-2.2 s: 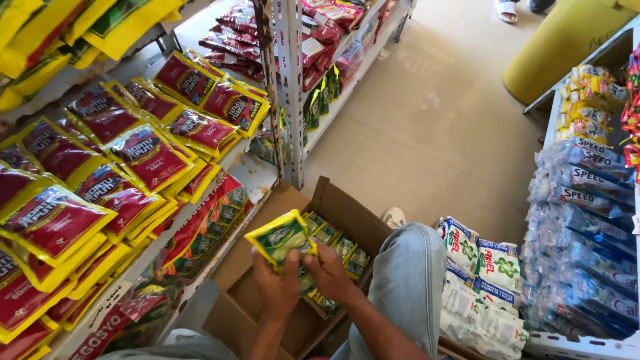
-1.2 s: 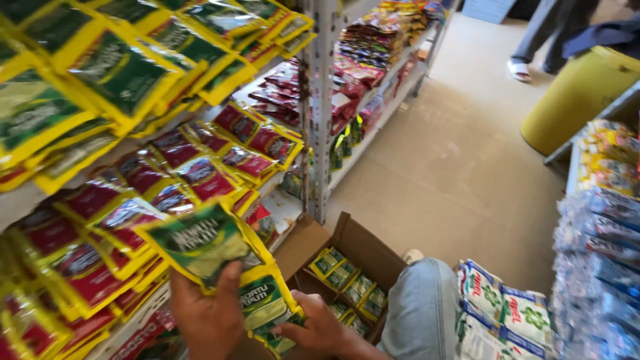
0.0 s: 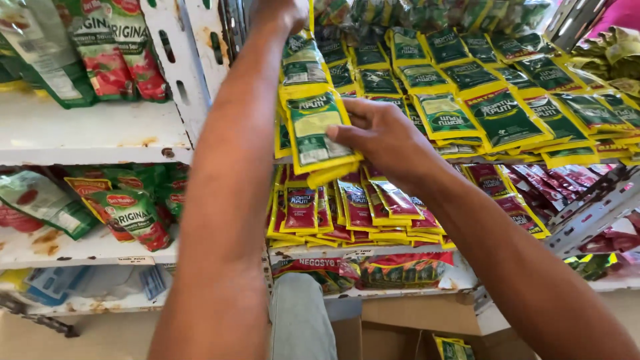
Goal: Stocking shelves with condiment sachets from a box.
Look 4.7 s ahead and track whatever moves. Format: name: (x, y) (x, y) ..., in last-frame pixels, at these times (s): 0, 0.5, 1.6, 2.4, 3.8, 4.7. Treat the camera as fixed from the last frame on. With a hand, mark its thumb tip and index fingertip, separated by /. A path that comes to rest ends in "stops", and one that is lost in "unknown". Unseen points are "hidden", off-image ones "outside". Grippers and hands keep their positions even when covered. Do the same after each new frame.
green and yellow sachet strip: (308, 85) (285, 89) (284, 102) hidden hidden hidden
right hand: (328, 132)/(320, 122) (297, 148)/(291, 116) (307, 163)/(305, 125) (497, 288)/(496, 273) outside outside

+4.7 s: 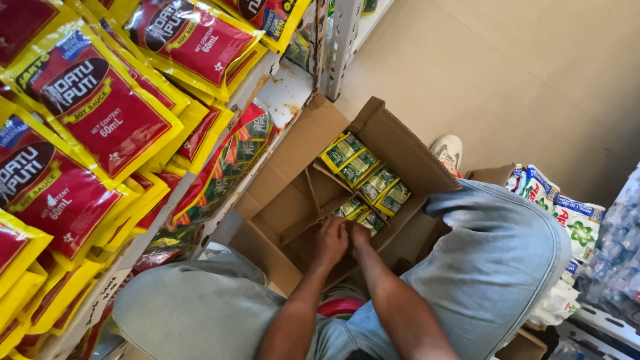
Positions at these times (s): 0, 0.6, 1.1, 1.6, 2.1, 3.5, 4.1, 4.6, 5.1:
green and yellow sachet strip with red band: (346, 212) (342, 214) (337, 219) (334, 204) (352, 202) (337, 246) (331, 235) (188, 285) hidden
left hand: (341, 226)/(341, 219) (337, 238)/(322, 218) (331, 239)/(335, 224) (326, 215)/(321, 198) (345, 228)/(336, 214) (322, 254)/(332, 235) (330, 255)/(318, 235) outside/(112, 337) unknown
right hand: (350, 222)/(346, 222) (345, 219)/(345, 225) (347, 213)/(350, 222) (366, 199)/(365, 197) (354, 223)/(348, 194) (341, 266)/(335, 236) (345, 228)/(334, 214) (256, 320)/(251, 259) unknown

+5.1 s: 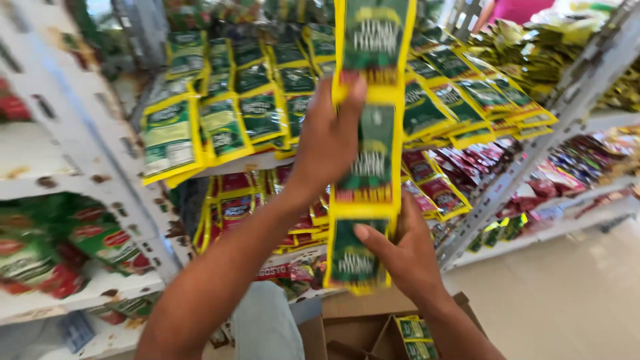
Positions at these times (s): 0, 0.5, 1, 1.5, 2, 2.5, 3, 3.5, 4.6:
green and yellow sachet strip with red band: (367, 145) (267, 58) (228, 79) (231, 80) (239, 90) stops
left hand: (358, 85)/(357, 81) outside (217, 41)/(211, 36) (223, 51)/(214, 39) (272, 47)/(257, 32) (414, 181)/(397, 176) (422, 307)/(420, 305) outside outside
right hand: (360, 225)/(370, 192) (282, 129)/(285, 105) (234, 103)/(243, 77) (235, 142)/(229, 112) (273, 157)/(264, 141) (402, 195)/(404, 186) (449, 285)/(448, 280) (417, 354)/(415, 354) outside

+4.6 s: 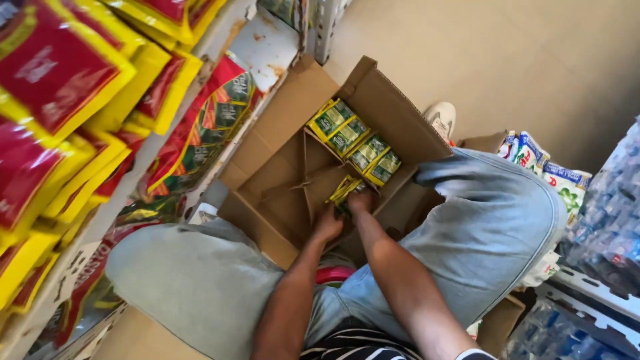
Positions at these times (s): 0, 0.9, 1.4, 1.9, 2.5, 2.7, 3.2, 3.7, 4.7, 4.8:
green and yellow sachet strip: (346, 192) (329, 197) (308, 181) (320, 174) (294, 166) (274, 159) (247, 166) (149, 218) hidden hidden
left hand: (343, 215)/(336, 199) (326, 194)/(319, 184) (296, 167)/(300, 171) (328, 198)/(315, 175) (300, 183)/(295, 169) (276, 174)/(275, 163) (228, 172)/(221, 151) (46, 248)/(13, 200) unknown
right hand: (352, 192)/(363, 187) (329, 182)/(325, 179) (313, 181)/(306, 168) (329, 146)/(322, 156) (307, 168)/(300, 155) (290, 186)/(285, 173) (270, 192)/(262, 183) (244, 219)/(234, 203) unknown

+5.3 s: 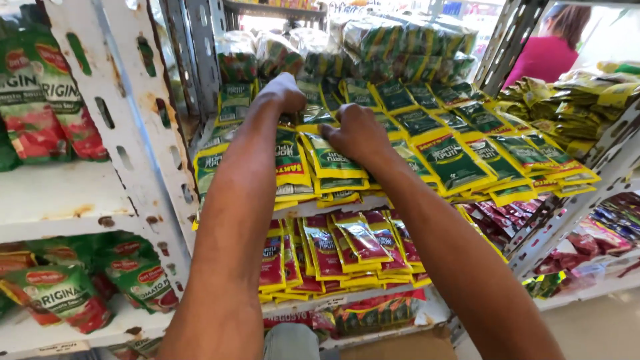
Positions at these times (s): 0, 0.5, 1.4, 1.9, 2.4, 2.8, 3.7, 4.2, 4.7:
left hand: (301, 105)/(292, 102) (308, 105)/(296, 102) (385, 146)/(390, 142) (480, 329)/(510, 315) outside outside outside outside outside
right hand: (319, 129)/(339, 121) (355, 149)/(358, 148) (416, 237)/(410, 219) (511, 303)/(508, 290) outside outside outside outside outside

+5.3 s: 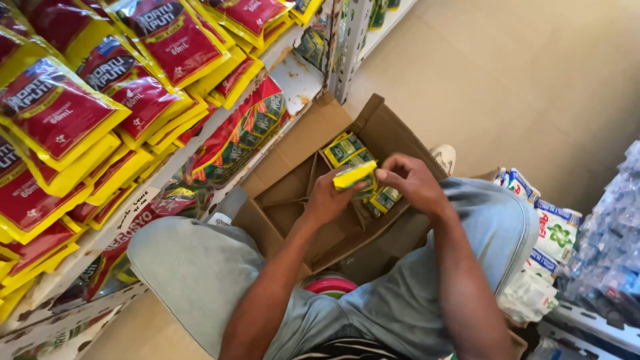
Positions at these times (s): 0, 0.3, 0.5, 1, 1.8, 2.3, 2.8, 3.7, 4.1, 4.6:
green and yellow sachet strip: (357, 178) (342, 168) (343, 171) (336, 163) (312, 142) (174, 93) hidden outside hidden hidden
left hand: (360, 186)/(359, 170) (349, 174)/(347, 165) (350, 177)/(338, 158) (331, 178)/(325, 161) (296, 161)/(278, 132) (32, 93)/outside unknown
right hand: (377, 176)/(380, 182) (346, 193)/(344, 174) (345, 183)/(338, 177) (340, 176)/(332, 160) (315, 193)/(310, 170) (264, 181)/(256, 112) outside outside unknown

